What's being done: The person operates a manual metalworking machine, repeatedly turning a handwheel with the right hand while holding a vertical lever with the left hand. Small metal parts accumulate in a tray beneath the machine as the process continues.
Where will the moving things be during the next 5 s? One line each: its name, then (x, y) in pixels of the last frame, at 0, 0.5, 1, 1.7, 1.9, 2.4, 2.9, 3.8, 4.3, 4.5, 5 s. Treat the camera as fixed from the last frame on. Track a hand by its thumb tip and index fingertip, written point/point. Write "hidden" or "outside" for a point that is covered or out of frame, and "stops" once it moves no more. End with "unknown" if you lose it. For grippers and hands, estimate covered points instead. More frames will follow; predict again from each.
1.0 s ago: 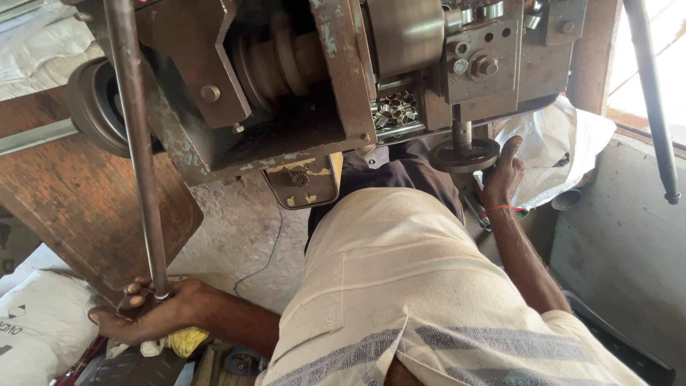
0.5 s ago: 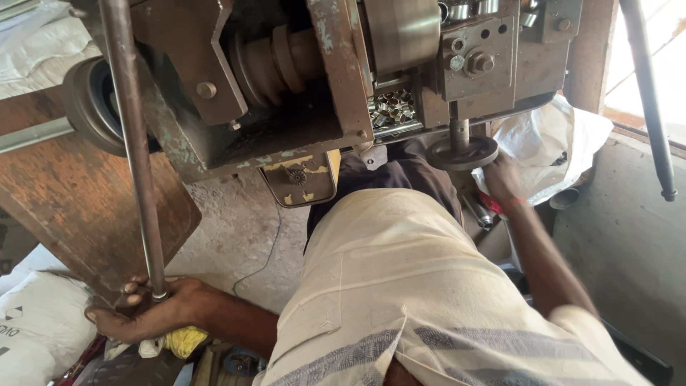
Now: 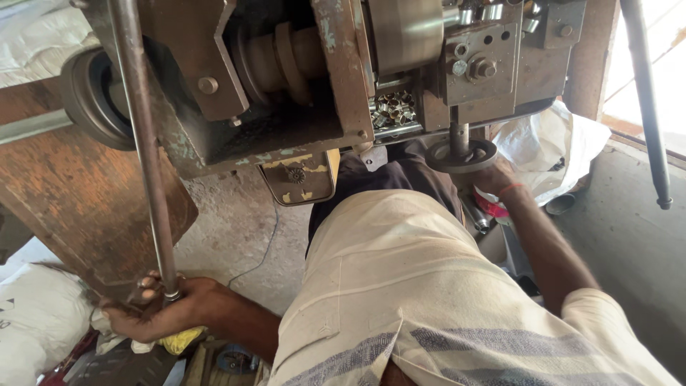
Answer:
long steel lever: (148, 150) (135, 146) (135, 147) (135, 146) (135, 148) (145, 149) (135, 148) (133, 146) stops
left hand: (109, 317)/(107, 295) (80, 319)/(89, 303) (87, 320)/(78, 306) (87, 320)/(80, 303) (87, 320)/(80, 307) (107, 319)/(102, 300) (86, 322)/(83, 308) (85, 320)/(79, 307) (87, 319)/(86, 304) (85, 321)/(86, 306) (102, 324)/(102, 301)
right hand: (463, 159)/(460, 156) (451, 162)/(448, 159) (515, 145)/(479, 150) (434, 165)/(438, 162) (475, 174)/(464, 173) (442, 167)/(445, 168) (478, 159)/(471, 150) (520, 145)/(483, 154) (485, 155)/(466, 167) (422, 164)/(423, 163) (443, 168)/(444, 159)

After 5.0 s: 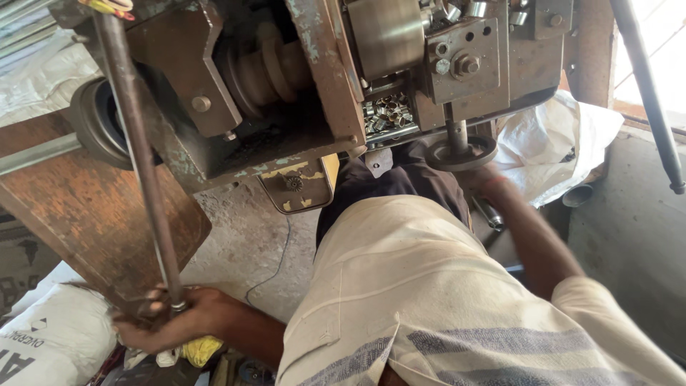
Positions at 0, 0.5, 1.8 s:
left hand: (121, 330)/(120, 309) (97, 334)/(100, 322) (97, 329)/(108, 315)
right hand: (448, 167)/(449, 157) (452, 170)/(448, 163) (460, 159)/(453, 174)

